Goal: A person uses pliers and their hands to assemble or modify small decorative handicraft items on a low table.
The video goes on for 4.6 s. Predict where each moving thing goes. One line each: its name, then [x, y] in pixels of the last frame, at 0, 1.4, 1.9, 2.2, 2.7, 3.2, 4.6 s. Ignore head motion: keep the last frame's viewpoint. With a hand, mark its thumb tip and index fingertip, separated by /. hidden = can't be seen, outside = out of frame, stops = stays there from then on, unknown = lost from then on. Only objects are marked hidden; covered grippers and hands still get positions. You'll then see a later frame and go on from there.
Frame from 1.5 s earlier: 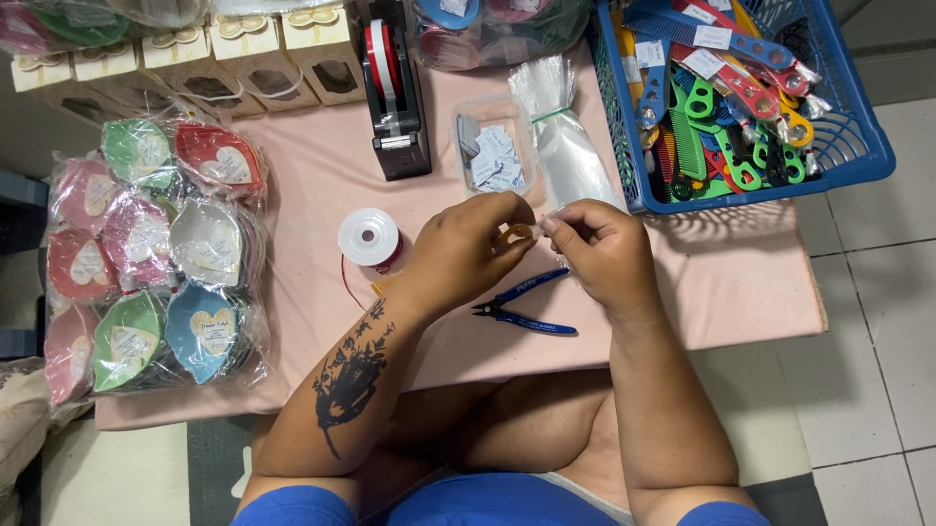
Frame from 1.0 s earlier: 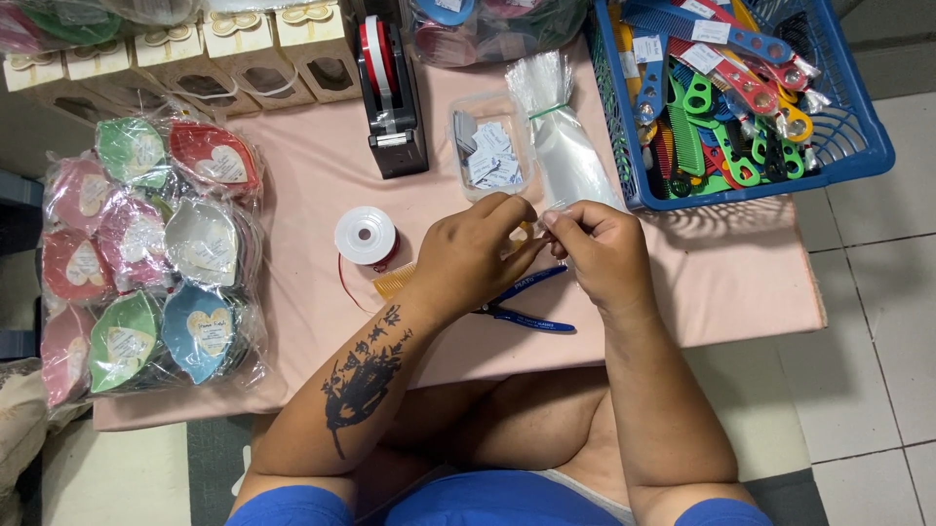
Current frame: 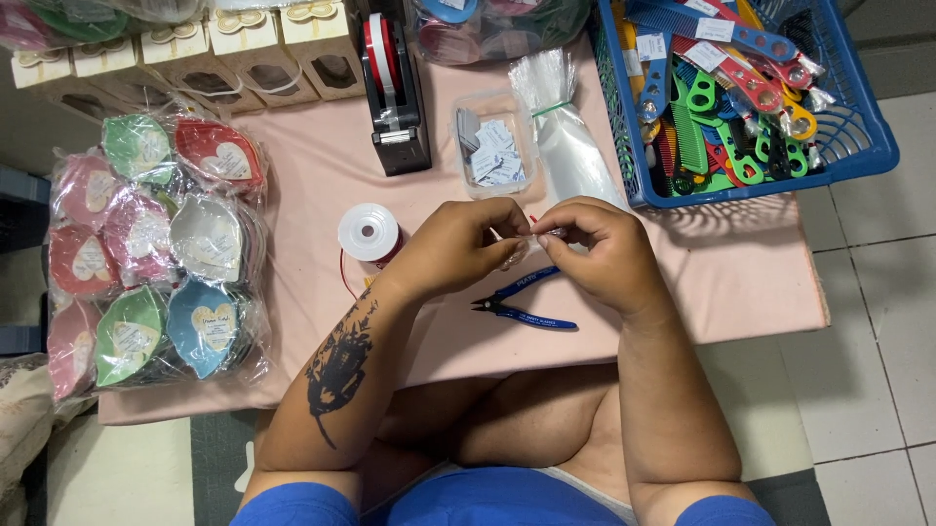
yellow comb in clear plastic sleeve: [450, 263] [444, 286] [439, 287] [440, 288] [442, 262] [447, 254] [480, 258]
short red twist tie: [532, 222] [527, 240] [521, 251] [523, 247] [532, 226] [543, 217] [553, 237]
left hand: [517, 246]/[521, 238] [521, 249]/[519, 257] [514, 256]/[512, 267] [517, 256]/[516, 263] [519, 240]/[515, 243] [524, 248]/[526, 231] [533, 278]/[525, 244]
right hand: [545, 238]/[535, 226] [534, 245]/[527, 256] [517, 267]/[516, 266] [524, 262]/[519, 263] [535, 239]/[530, 235] [543, 227]/[543, 227] [551, 254]/[549, 256]

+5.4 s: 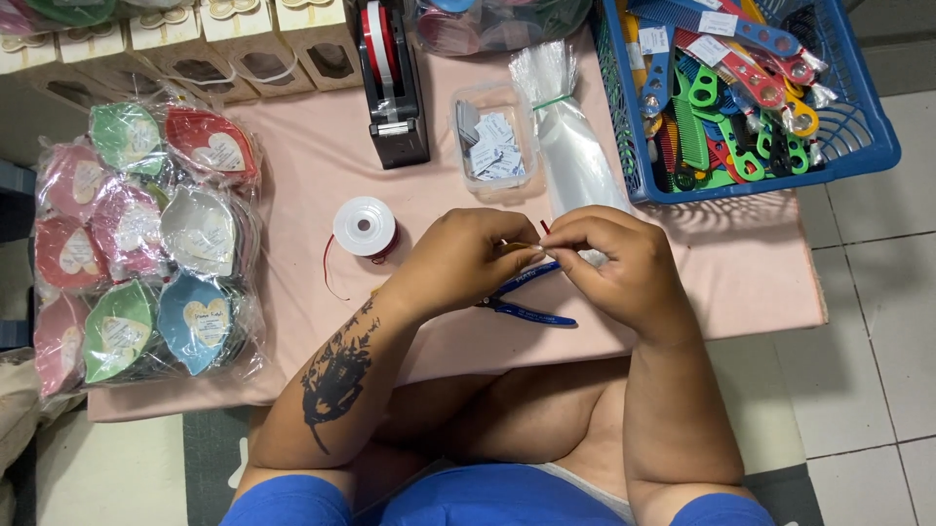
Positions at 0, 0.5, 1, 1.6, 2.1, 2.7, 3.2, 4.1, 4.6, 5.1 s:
yellow comb in clear plastic sleeve: [475, 257] [453, 269] [457, 273] [454, 277] [454, 275] [459, 289] stops
short red twist tie: [546, 228] [549, 209] [555, 209] [531, 230] [531, 224] [558, 230] [544, 233] [521, 238] [528, 249] [527, 245]
left hand: [538, 252]/[531, 252] [526, 240]/[532, 237] [522, 224]/[527, 231] [524, 224]/[526, 227] [520, 217]/[527, 215] [536, 246]/[537, 244] [532, 249]/[530, 251] [530, 252]/[527, 241] stops
right hand: [555, 240]/[548, 238] [549, 229]/[549, 219] [552, 220]/[556, 219] [523, 244]/[520, 239] [534, 228]/[536, 220] [541, 222]/[540, 226] [541, 229]/[538, 233] [541, 242]/[544, 236] [548, 255]/[544, 239] [542, 248]/[536, 241]

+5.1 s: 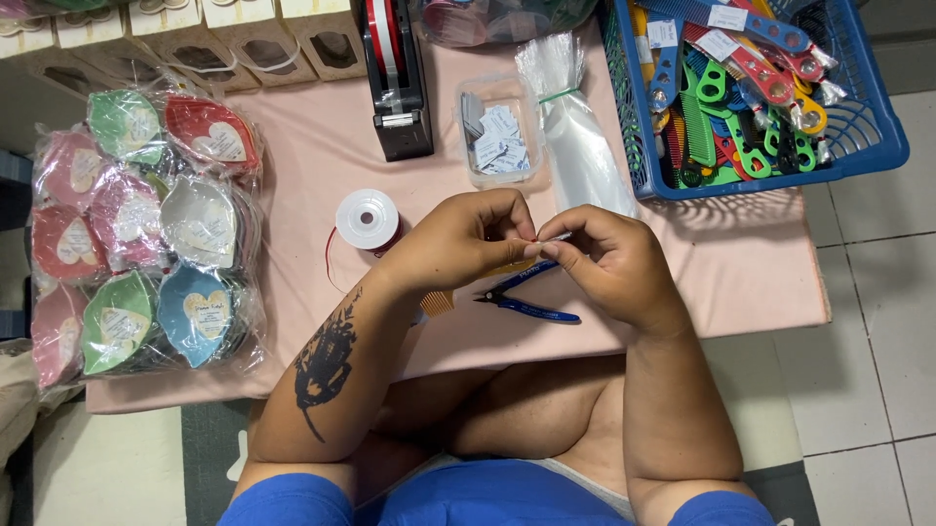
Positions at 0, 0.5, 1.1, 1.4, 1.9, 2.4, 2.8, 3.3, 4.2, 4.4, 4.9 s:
yellow comb in clear plastic sleeve: [462, 285] [462, 284] [460, 260] [462, 254] [466, 249] [454, 247] [456, 240] [456, 242] [468, 262] [470, 273] [470, 274]
short red twist tie: [532, 240] hidden hidden hidden hidden hidden [554, 217] [550, 222] [544, 231] stops
left hand: [538, 253]/[532, 241] [536, 244]/[532, 235] [531, 230]/[532, 223] [534, 227]/[538, 216] [535, 221]/[545, 209] [528, 220]/[536, 233] [534, 211]/[530, 230] [531, 219]/[530, 224] [531, 227]/[534, 226] [533, 235]/[536, 234] [535, 235]/[537, 234]
right hand: [548, 243]/[542, 236] [549, 239]/[547, 226] [550, 225]/[550, 212] [554, 221]/[553, 212] [559, 218]/[561, 210] [557, 218]/[557, 212] [562, 219]/[562, 211] [554, 222]/[558, 209] [549, 222]/[548, 211] [550, 229]/[550, 221] [554, 229]/[554, 223]

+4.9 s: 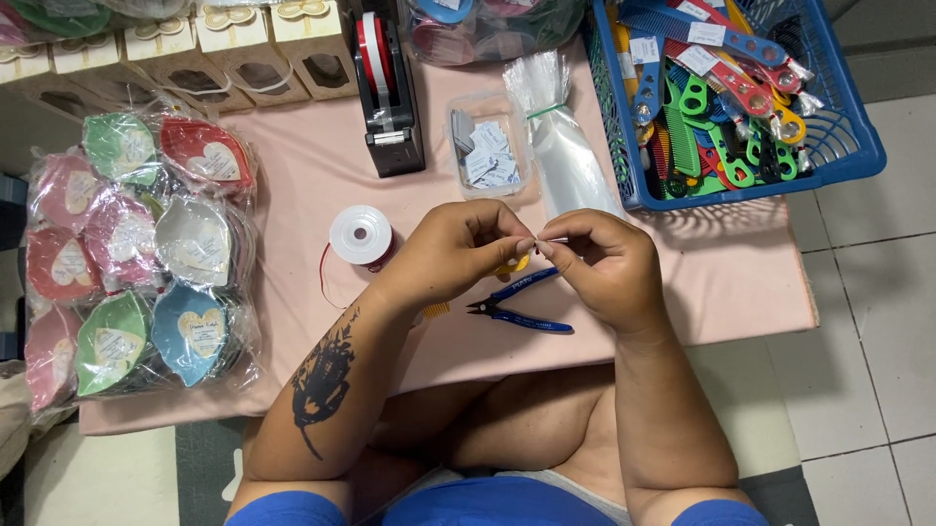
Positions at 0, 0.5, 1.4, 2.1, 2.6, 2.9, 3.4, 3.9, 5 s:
yellow comb in clear plastic sleeve: [462, 288] [462, 290] [462, 292] [459, 297] [456, 295] [458, 294] [459, 288] [441, 272] [458, 296]
right hand: [543, 241]/[543, 236] [538, 243]/[535, 226] [528, 241]/[534, 226] [536, 252]/[528, 245] [536, 238]/[525, 244] [533, 240]/[530, 239] [530, 244]/[543, 202] [539, 245]/[545, 208] [535, 257]/[533, 258]

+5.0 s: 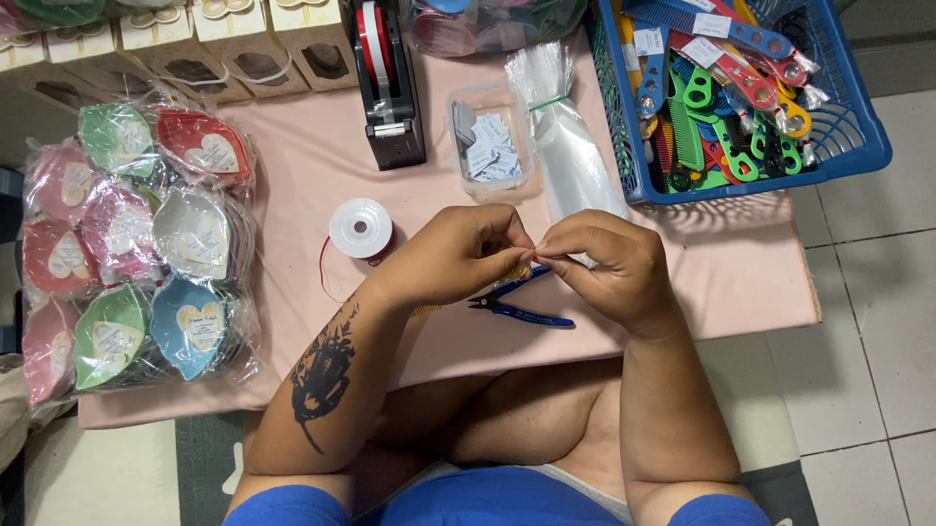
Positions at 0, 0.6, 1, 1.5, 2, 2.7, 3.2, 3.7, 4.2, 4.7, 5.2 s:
yellow comb in clear plastic sleeve: [459, 289] [458, 284] [444, 268] [459, 272] [457, 261] [453, 250] [475, 253] [491, 249] [555, 199] [497, 175] [488, 179]
short red twist tie: [534, 254] [534, 251] [534, 238] [534, 236] [535, 235] hidden hidden hidden hidden hidden hidden
left hand: [525, 254]/[526, 253] [526, 250]/[525, 249] [523, 244]/[522, 243] [526, 234]/[521, 241] [527, 243]/[518, 235] [514, 251]/[507, 233] [523, 259]/[509, 247] [529, 252]/[519, 241] [449, 145]/[465, 165] [448, 154]/[474, 144] [468, 168]/[486, 144]
right hand: [536, 250]/[534, 251] [535, 247]/[538, 246] [538, 242]/[542, 236] [532, 242]/[541, 236] [536, 234]/[542, 230] [541, 234]/[547, 235] [549, 231]/[549, 253] [561, 227]/[568, 259] [690, 190]/[681, 229] [620, 200]/[601, 232] [617, 203]/[601, 240]

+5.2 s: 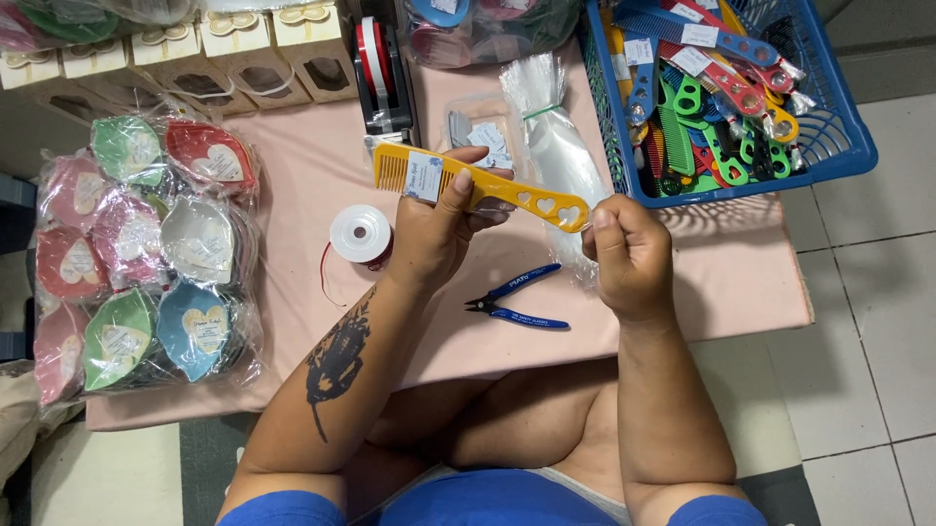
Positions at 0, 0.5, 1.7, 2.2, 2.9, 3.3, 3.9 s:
yellow comb in clear plastic sleeve: [483, 186] [484, 185] [483, 199] [711, 18] [643, 66] stops
left hand: [462, 175]/[481, 152] [487, 190]/[493, 152] [516, 214]/[524, 191] [512, 216]/[529, 209] [515, 207]/[522, 216] [536, 234]/[533, 236] [556, 272]/[563, 252]
right hand: [607, 208]/[592, 244] [602, 208]/[593, 253] [562, 239]/[559, 206] [739, 103]/[736, 81] [639, 163]/[642, 152] [576, 243]/[576, 227] [599, 223]/[594, 215]

